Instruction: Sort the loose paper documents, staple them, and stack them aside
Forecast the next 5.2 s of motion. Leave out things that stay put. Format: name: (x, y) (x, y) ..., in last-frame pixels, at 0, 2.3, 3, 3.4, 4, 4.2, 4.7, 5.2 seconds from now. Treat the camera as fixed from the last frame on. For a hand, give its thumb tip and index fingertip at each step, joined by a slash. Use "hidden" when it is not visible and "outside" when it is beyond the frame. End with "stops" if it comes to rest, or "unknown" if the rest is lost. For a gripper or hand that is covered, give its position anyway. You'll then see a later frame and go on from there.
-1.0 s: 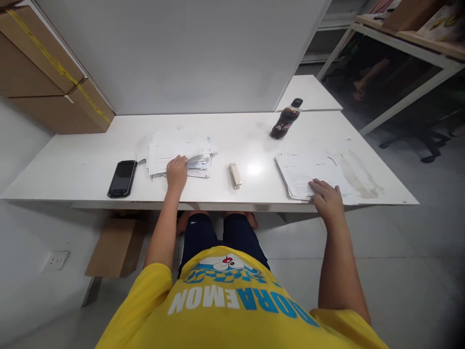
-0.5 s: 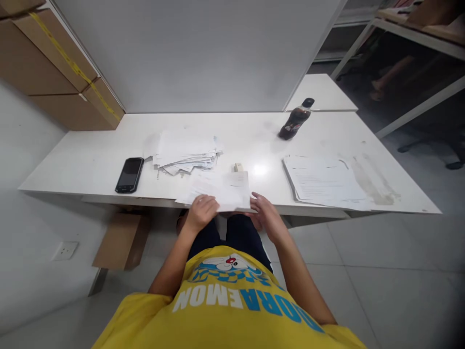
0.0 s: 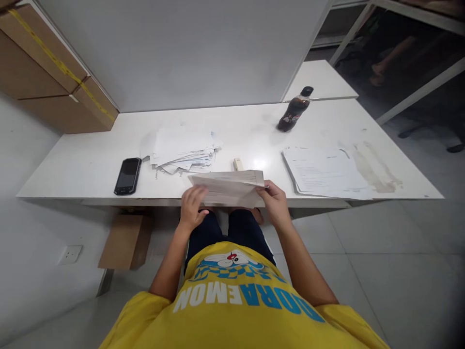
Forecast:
white paper set: (228, 188) (258, 188) (255, 191) (265, 191) (314, 170) (325, 169) stops
white paper set: hidden hidden hidden hidden hidden hidden (180, 145) (253, 186)
cream stapler: (238, 166) (242, 176) hidden hidden hidden (237, 168) stops
left hand: (210, 211)/(207, 189) (245, 183)/(250, 173) (247, 183)/(250, 170) (246, 179)/(248, 166) (242, 176)/(242, 162) (227, 167)/(230, 153) (196, 157)/(199, 155) (229, 199)/(232, 188)
right hand: (256, 188)/(255, 189) (282, 196)/(287, 180) (279, 194)/(282, 181) (296, 192)/(300, 175) (325, 171)/(332, 153) (287, 191)/(280, 174) (260, 208)/(251, 193) (260, 195)/(258, 192)

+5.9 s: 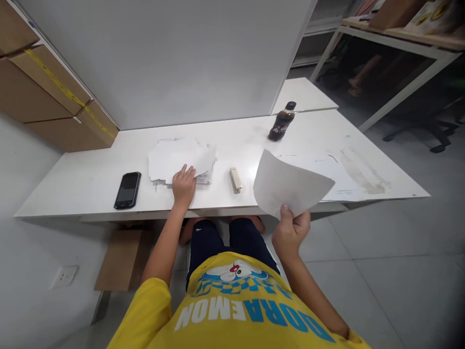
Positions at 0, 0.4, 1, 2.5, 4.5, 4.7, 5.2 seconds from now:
white paper set: (289, 186) (267, 184) (216, 191) (233, 188) (273, 195) (272, 194) (294, 184)
left hand: (193, 176)/(197, 171) (198, 179)/(200, 170) (236, 236)/(228, 201) (209, 195)/(205, 194) (239, 199)/(243, 185) (242, 198)/(245, 183) (279, 203)/(277, 181)
right hand: (285, 206)/(286, 197) (266, 206)/(263, 198) (233, 217)/(220, 185) (255, 193)/(258, 186) (304, 202)/(302, 186) (308, 199)/(307, 182) unknown

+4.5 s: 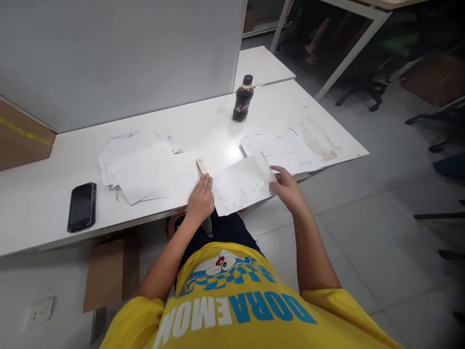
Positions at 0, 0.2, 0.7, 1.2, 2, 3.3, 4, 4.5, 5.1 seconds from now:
white paper set: (242, 183) (241, 182) (259, 168) (277, 154) (280, 156) stops
white paper set: hidden hidden hidden hidden (143, 211) (161, 207) (175, 208) (172, 208) (161, 218)
left hand: (211, 194)/(212, 178) (213, 192)/(213, 177) (249, 190)/(244, 168) (218, 185)/(221, 171) (146, 228)/(146, 223) (153, 218)/(148, 212) (165, 223)/(166, 218) (158, 225)/(162, 223) (160, 230)/(166, 232)

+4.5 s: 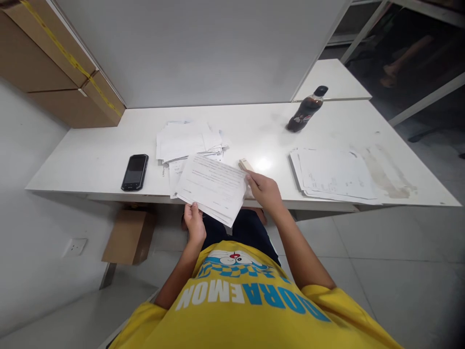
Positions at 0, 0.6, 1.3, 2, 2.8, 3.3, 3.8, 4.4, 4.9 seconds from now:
white paper set: (211, 191) (200, 196) (272, 172) (272, 179) (266, 199) (288, 195) (288, 189) (281, 190) (340, 169)
left hand: (195, 202)/(196, 202) (198, 206)/(200, 210) (230, 185)/(224, 172) (238, 178)/(232, 172) (228, 192)/(221, 183) (259, 191)/(264, 174) (256, 192)/(260, 176) (255, 188)/(258, 178) (260, 190)/(260, 176)
right hand: (248, 175)/(243, 176) (233, 140)/(233, 136) (291, 180)/(298, 168) (283, 185)/(294, 172) (295, 197)/(292, 187) (314, 192)/(313, 180) (312, 192)/(311, 183) (304, 192)/(304, 183) (369, 174)/(369, 164)

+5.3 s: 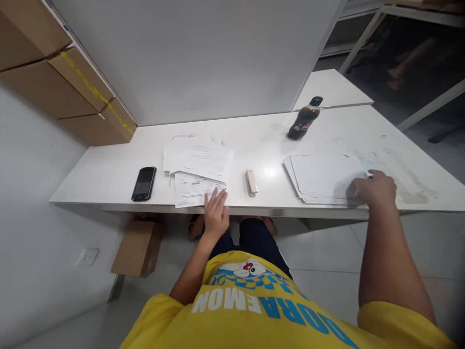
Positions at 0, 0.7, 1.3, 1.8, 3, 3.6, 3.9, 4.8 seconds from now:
printed white paper set: (203, 162) (200, 190) (200, 202) (199, 201) (206, 193) (208, 192) (208, 193) (262, 217)
left hand: (226, 208)/(228, 193) (188, 220)/(195, 214) (205, 220)/(201, 208) unknown

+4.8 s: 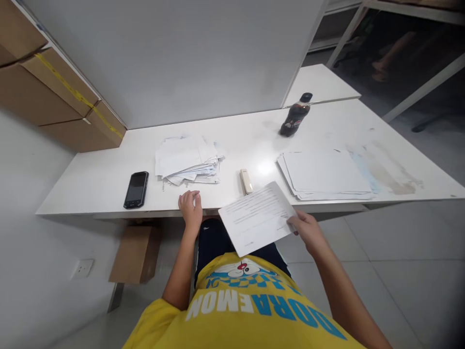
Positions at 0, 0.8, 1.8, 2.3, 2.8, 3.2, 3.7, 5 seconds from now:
printed white paper set: (258, 218) (285, 196) (316, 170) (328, 171) stops
white paper set: hidden hidden (184, 153) (184, 153) (184, 152) (222, 185) (236, 181) (238, 188)
left hand: (197, 195)/(200, 194) (256, 207)/(255, 185) (258, 207)/(252, 183) (206, 164)/(201, 152) (188, 163)/(188, 160) (214, 204)/(223, 195) (209, 197)/(186, 181) (213, 187)/(208, 179)
right hand: (289, 220)/(284, 217) (312, 206)/(307, 199) (339, 176)/(353, 170) (338, 193)/(366, 186) (252, 230)/(246, 218) (235, 195)/(231, 182) (269, 190)/(259, 192) (265, 192)/(260, 189)

